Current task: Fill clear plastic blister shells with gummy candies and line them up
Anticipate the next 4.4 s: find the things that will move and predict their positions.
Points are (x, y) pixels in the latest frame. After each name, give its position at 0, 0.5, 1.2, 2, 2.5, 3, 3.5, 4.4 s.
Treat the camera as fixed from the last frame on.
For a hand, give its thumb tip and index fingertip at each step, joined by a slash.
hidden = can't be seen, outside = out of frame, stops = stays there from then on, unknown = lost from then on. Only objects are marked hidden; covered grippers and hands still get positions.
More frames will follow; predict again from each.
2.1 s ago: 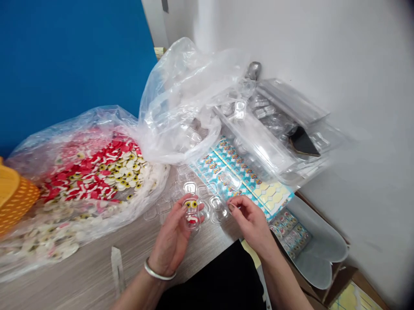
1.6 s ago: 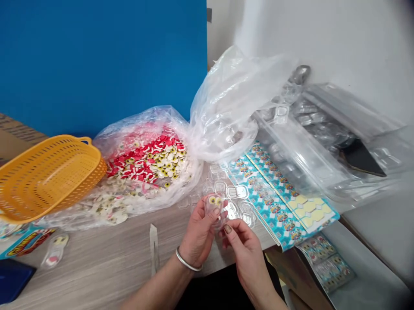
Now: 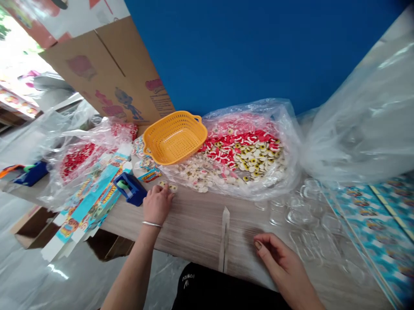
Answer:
clear plastic blister shell: hidden hidden (231, 238) (229, 182) (230, 174) (231, 178) (231, 177) (244, 181)
yellow and white gummy eyes: hidden hidden hidden hidden (243, 158) (232, 166) (230, 168) (242, 173)
right hand: (255, 244)/(252, 244) (290, 235)/(283, 233) (234, 283)/(231, 247) (251, 168)/(245, 165) (244, 161)/(242, 162) (236, 172)/(229, 171) (234, 166)/(231, 168) (256, 178)/(251, 178)

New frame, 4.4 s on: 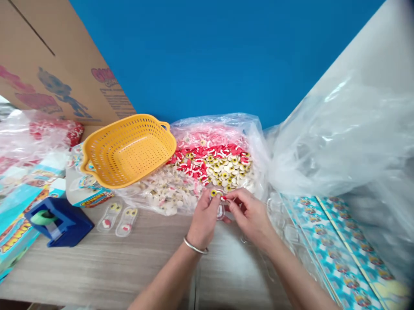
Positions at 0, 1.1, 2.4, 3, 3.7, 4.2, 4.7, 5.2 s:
clear plastic blister shell: (218, 203) (287, 255) (311, 251) (308, 253) (146, 226) (141, 222) (142, 225) (142, 225)
clear plastic blister shell: hidden hidden hidden hidden hidden hidden (283, 274) (262, 268)
clear plastic blister lid: hidden hidden (341, 255) (314, 254) hidden hidden hidden hidden
yellow and white gummy eyes: (216, 194) (287, 243) (309, 239) (306, 242) (146, 219) stops
red and white gummy teeth: (224, 198) (276, 256) (298, 257) (303, 262) hidden hidden (141, 233) (141, 233)
left hand: (223, 194)/(224, 193) (302, 249)/(297, 244) (327, 246)/(315, 239) (322, 255)/(320, 243) (146, 223)/(144, 215) (143, 220)/(143, 214) (251, 264)/(252, 253) (261, 265)/(252, 237)
right hand: (231, 201)/(226, 201) (306, 273)/(291, 258) (346, 264)/(342, 251) (306, 264)/(315, 247) (239, 280)/(237, 257) (244, 285)/(239, 268) (278, 278)/(288, 265) (270, 273)/(266, 263)

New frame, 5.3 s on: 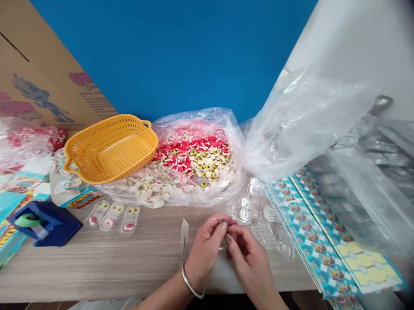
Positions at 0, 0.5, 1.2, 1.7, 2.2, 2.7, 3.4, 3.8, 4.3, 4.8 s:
clear plastic blister shell: (226, 234) (193, 193) (194, 191) (195, 191) (197, 191) (193, 190) (182, 183) (186, 189) stops
yellow and white gummy eyes: hidden (210, 169) (194, 181) (195, 185) (197, 183) (192, 183) (180, 176) (182, 183) (184, 184) (186, 182)
red and white gummy teeth: hidden hidden hidden hidden hidden hidden (190, 168) (191, 175) (192, 177) (191, 178)
left hand: (227, 224)/(228, 217) (195, 183)/(196, 182) (195, 180)/(200, 178) (196, 184)/(200, 178) (197, 183)/(201, 178) (192, 180)/(195, 175) (185, 172)/(184, 169) (190, 175)/(189, 174) (193, 178)/(192, 177) (183, 173)/(188, 172)
right hand: (233, 236)/(229, 230) (211, 175)/(211, 174) (198, 187)/(194, 187) (199, 189)/(196, 189) (204, 185)/(200, 183) (201, 180)/(197, 182) (193, 170)/(191, 171) (195, 179)/(193, 182) (192, 178)/(195, 182) (193, 182)/(193, 181)

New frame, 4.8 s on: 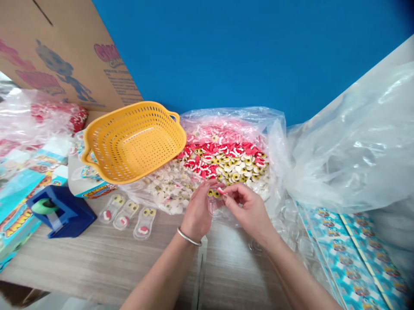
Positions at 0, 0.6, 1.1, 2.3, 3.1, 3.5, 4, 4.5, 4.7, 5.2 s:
clear plastic blister shell: (215, 201) (243, 218) (292, 258) (310, 263) (320, 271) (307, 269) (164, 227) (160, 217) (162, 221) (159, 227)
clear plastic blister shell: hidden hidden hidden hidden hidden hidden (258, 237) (258, 237) (259, 243) (237, 284)
clear plastic blister lid: hidden hidden hidden (355, 271) (365, 282) (317, 276) (167, 231) (163, 220) (166, 224) (169, 236)
yellow and white gummy eyes: (213, 194) (244, 211) (294, 250) (311, 253) (319, 258) (237, 238) (166, 221) (162, 213) (163, 216) (163, 219)
red and white gummy teeth: (221, 191) (243, 232) (300, 278) (327, 284) (339, 294) hidden hidden hidden hidden (155, 235)
left hand: (212, 182)/(216, 181) (248, 201)/(247, 199) (313, 248)/(311, 252) (333, 257)/(334, 255) (343, 259)/(341, 257) (353, 289)/(338, 270) (169, 228)/(165, 214) (166, 220)/(163, 210) (172, 223)/(164, 209) (238, 256)/(244, 246)
right hand: (223, 196)/(223, 195) (252, 240)/(244, 234) outside/(302, 290) (362, 275)/(368, 270) (367, 292)/(380, 285) (313, 291)/(322, 278) (247, 298)/(245, 282) (267, 296)/(264, 285) (263, 265)/(260, 250) outside/(236, 302)

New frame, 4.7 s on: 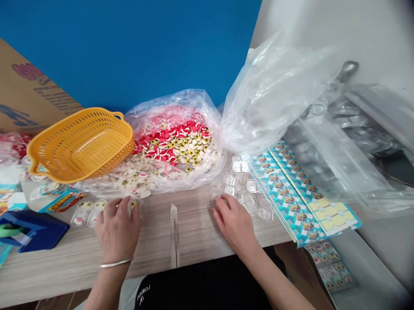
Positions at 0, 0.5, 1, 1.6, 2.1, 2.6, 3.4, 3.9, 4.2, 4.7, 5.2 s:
clear plastic blister shell: (217, 196) (206, 231) (202, 211) (172, 173) (177, 172) (178, 173) (172, 170) (177, 178) (179, 178) (216, 197) (236, 198)
yellow and white gummy eyes: hidden hidden hidden (185, 158) (172, 163) (172, 162) (165, 162) (170, 170) (175, 170) (217, 190) (240, 190)
red and white gummy teeth: hidden hidden hidden hidden hidden hidden (169, 155) (169, 170) (177, 182) (218, 206) (239, 206)
left hand: (138, 203)/(131, 196) (196, 208)/(201, 200) (207, 213)/(211, 193) (165, 161)/(170, 160) (173, 161)/(175, 164) (171, 160)/(176, 164) (160, 159)/(165, 159) (167, 161)/(170, 160) (172, 160)/(174, 157) (222, 198)/(219, 184) (245, 196)/(238, 186)
right hand: (217, 208)/(215, 199) (207, 260)/(202, 240) (205, 205)/(199, 204) (188, 159)/(184, 162) (184, 161)/(183, 163) (183, 157)/(182, 158) (171, 156)/(171, 159) (171, 169)/(172, 171) (183, 182)/(177, 184) (220, 208)/(215, 208) (287, 188)/(285, 182)

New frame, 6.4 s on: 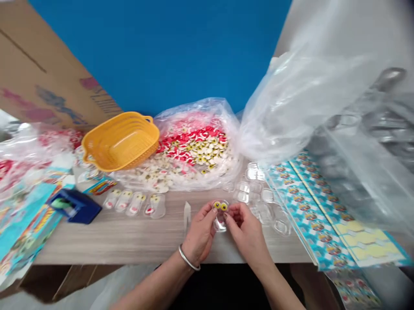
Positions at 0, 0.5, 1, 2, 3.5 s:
clear plastic blister shell: (221, 215) (170, 209) (167, 204) (166, 201) (165, 196)
yellow and white gummy eyes: (220, 206) (171, 202) (168, 199) (167, 196) (166, 192)
left hand: (220, 207)/(222, 202) (169, 219)/(172, 210) (169, 217)/(170, 209) (166, 213)/(168, 205) (192, 169)/(193, 173)
right hand: (226, 214)/(227, 212) (180, 207)/(178, 200) (176, 202)/(179, 199) (189, 214)/(188, 209) (214, 162)/(210, 160)

